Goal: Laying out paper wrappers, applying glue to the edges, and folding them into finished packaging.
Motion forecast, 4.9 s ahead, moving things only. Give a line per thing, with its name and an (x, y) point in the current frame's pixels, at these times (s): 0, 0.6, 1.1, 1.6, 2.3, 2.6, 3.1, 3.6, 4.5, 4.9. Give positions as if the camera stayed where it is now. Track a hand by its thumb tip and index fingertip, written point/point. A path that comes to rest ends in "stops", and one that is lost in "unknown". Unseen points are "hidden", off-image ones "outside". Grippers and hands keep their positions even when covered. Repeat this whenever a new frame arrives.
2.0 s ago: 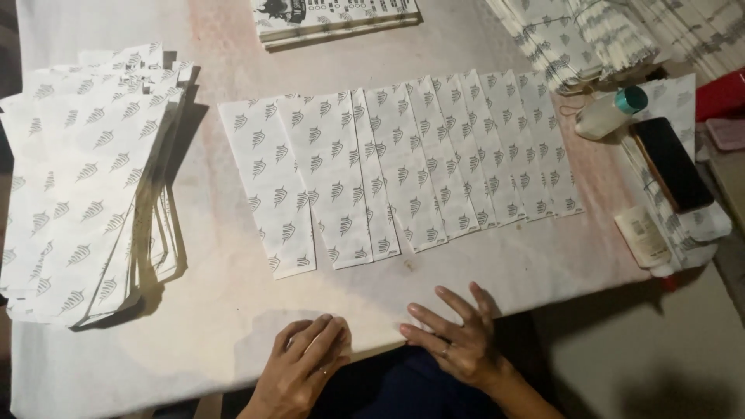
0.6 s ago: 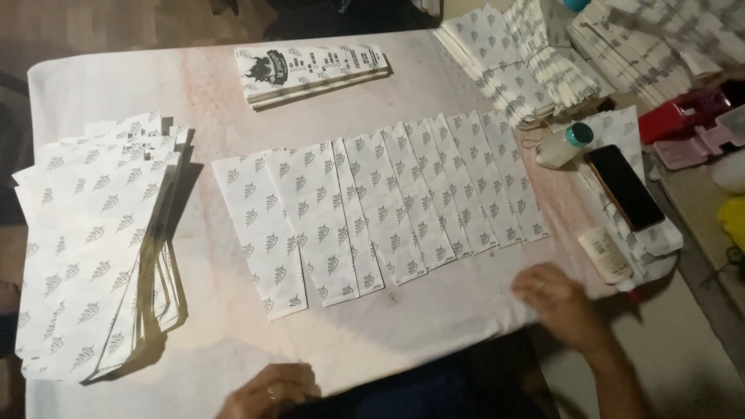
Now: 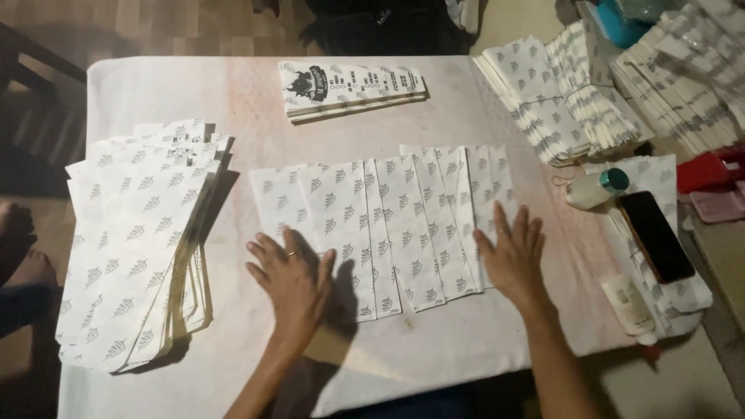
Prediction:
stack of folded printed paper wrappers: (390, 233) (380, 232) (392, 231) (380, 229) (390, 234) (393, 246) (401, 259) (399, 261) (393, 263) (391, 262)
left hand: (335, 253)/(284, 231) (382, 244)/(335, 224) (376, 235)/(354, 221) (369, 237)/(345, 206) (329, 241)/(298, 199) (323, 259)/(325, 207) (338, 257)/(337, 223) stops
right hand: (474, 230)/(497, 206) (404, 241)/(424, 216) (402, 251)/(408, 204) (414, 235)/(406, 226) (465, 264)/(453, 248) (463, 281)/(475, 235) (490, 286)/(496, 252) (486, 284)/(487, 278) (481, 281)/(481, 270) (480, 282)/(481, 270)

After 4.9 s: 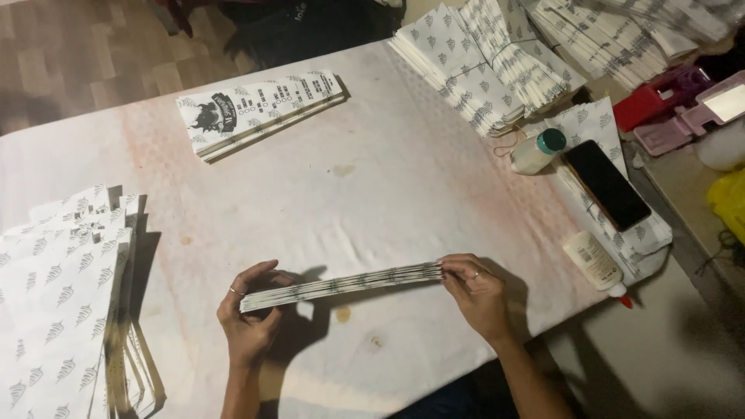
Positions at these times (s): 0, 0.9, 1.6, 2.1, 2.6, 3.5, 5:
stack of folded printed paper wrappers: (343, 285) (343, 279) (344, 282) (313, 300) (250, 348) hidden (316, 273)
left hand: (287, 294)/(273, 263) (281, 292)/(273, 268) (272, 312)/(283, 272) (248, 320)/(224, 308) (401, 373)/(385, 329) (425, 418)/outside (243, 317)/(238, 271)
right hand: (443, 278)/(441, 267) (435, 291)/(433, 250) (427, 271)/(424, 268) (413, 281)/(420, 261) (427, 338)/(438, 291) (337, 408)/outside (408, 247)/(397, 245)

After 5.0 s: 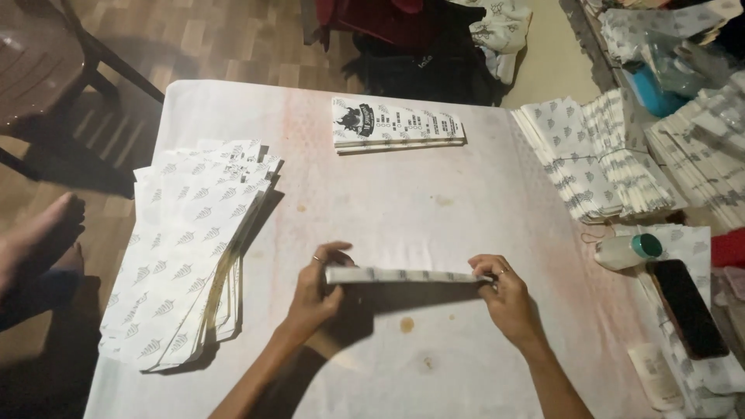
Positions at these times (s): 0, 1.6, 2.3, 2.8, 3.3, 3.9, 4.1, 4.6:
stack of folded printed paper wrappers: (405, 277) (398, 123) stops
white patterned paper wrapper: hidden hidden hidden (400, 256) (427, 258) (469, 258) stops
white patterned paper wrapper: hidden hidden hidden hidden (423, 234) (385, 253) stops
left hand: (333, 289)/(348, 249) (341, 203)/(348, 180) (283, 284)/(249, 245) (336, 283)/(323, 248) (426, 329)/(425, 295) (465, 354)/(471, 342) (470, 361)/(473, 347) (468, 350)/(473, 338)
right hand: (485, 288)/(477, 282) (479, 160)/(481, 152) (462, 270)/(460, 253) (402, 345)/(392, 311) (453, 341)/(448, 320) (485, 356)/(485, 343) (483, 355)/(487, 347) (485, 341)/(490, 349)

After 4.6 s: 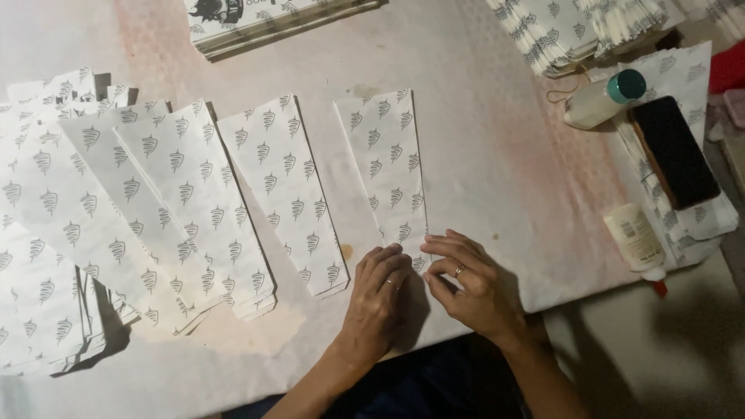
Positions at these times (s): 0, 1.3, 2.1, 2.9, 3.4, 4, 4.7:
white patterned paper wrapper: (388, 172) (500, 131) (501, 129) (501, 129) (501, 129) (501, 129) (525, 122)
white patterned paper wrapper: (290, 190) (385, 167) (389, 170) (400, 173) (400, 171) (401, 171) (462, 132)
left hand: (409, 279)/(410, 267) (393, 244)/(399, 215) (410, 282)/(413, 269) (417, 277)/(417, 268) (421, 269)/(418, 266) (410, 266)/(420, 250) (476, 225)/(488, 200)
right hand: (425, 266)/(431, 275) (525, 213)/(518, 200) (430, 276)/(428, 260) (436, 271)/(437, 266) (435, 264)/(439, 266) (453, 256)/(444, 247) (520, 212)/(528, 193)

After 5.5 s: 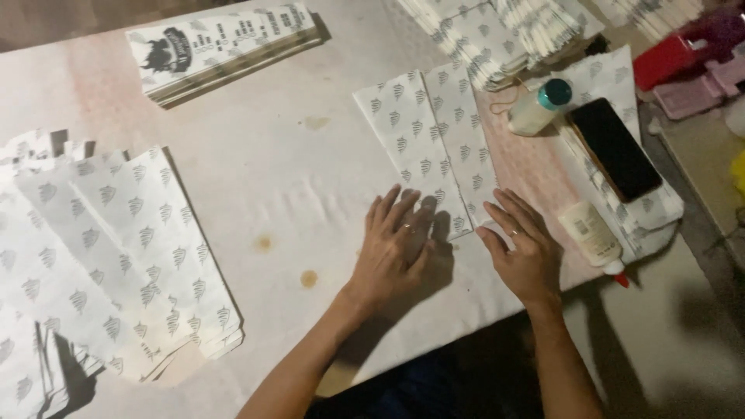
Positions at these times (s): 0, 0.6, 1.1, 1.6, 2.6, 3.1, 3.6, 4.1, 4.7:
white patterned paper wrapper: (163, 244) (253, 204) (307, 188) (310, 191) (338, 178) (380, 161) (375, 167) stops
white patterned paper wrapper: hidden (167, 252) (167, 252) (167, 252) (167, 252) (167, 252) (167, 252) (279, 212) (288, 203)
left hand: (422, 244)/(426, 208) (304, 270)/(289, 244) (330, 294)/(335, 278) (340, 292)/(342, 278) (364, 268)/(369, 244) (404, 249)/(409, 230) (289, 267)/(295, 236) (312, 270)/(286, 234) (321, 308)/(326, 293)
right hand: (478, 226)/(485, 203) (449, 232)/(453, 218) (356, 289)/(349, 273) (355, 280)/(355, 276) (444, 236)/(441, 219) (444, 236)/(446, 215) (446, 241)/(451, 221) (401, 260)/(398, 246) (354, 298)/(343, 285)

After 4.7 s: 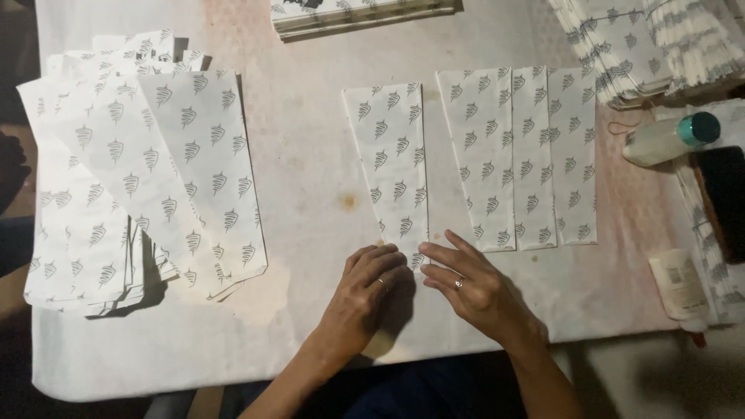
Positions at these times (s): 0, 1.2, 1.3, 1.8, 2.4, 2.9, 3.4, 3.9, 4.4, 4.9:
white patterned paper wrapper: (391, 169) (396, 169) (397, 166) (440, 153) (437, 160) stops
white patterned paper wrapper: (212, 172) (212, 172) (212, 172) (212, 172) (206, 173) (282, 166) (283, 163) (279, 170) stops
left hand: (396, 282)/(406, 269) (395, 281)/(413, 246) (398, 279)/(415, 241) (442, 249)/(453, 225) (250, 238)/(256, 189) (361, 223)/(357, 194) (326, 251)/(340, 215) (378, 274)/(384, 259) (375, 267)/(383, 257) (380, 259)/(389, 241)
right hand: (427, 281)/(422, 266) (449, 262)/(440, 251) (474, 255)/(466, 239) (485, 247)/(495, 224) (485, 250)/(496, 234) (448, 258)/(453, 239) (394, 274)/(390, 254) (402, 272)/(403, 259) (397, 260)/(402, 254) (445, 249)/(434, 235)

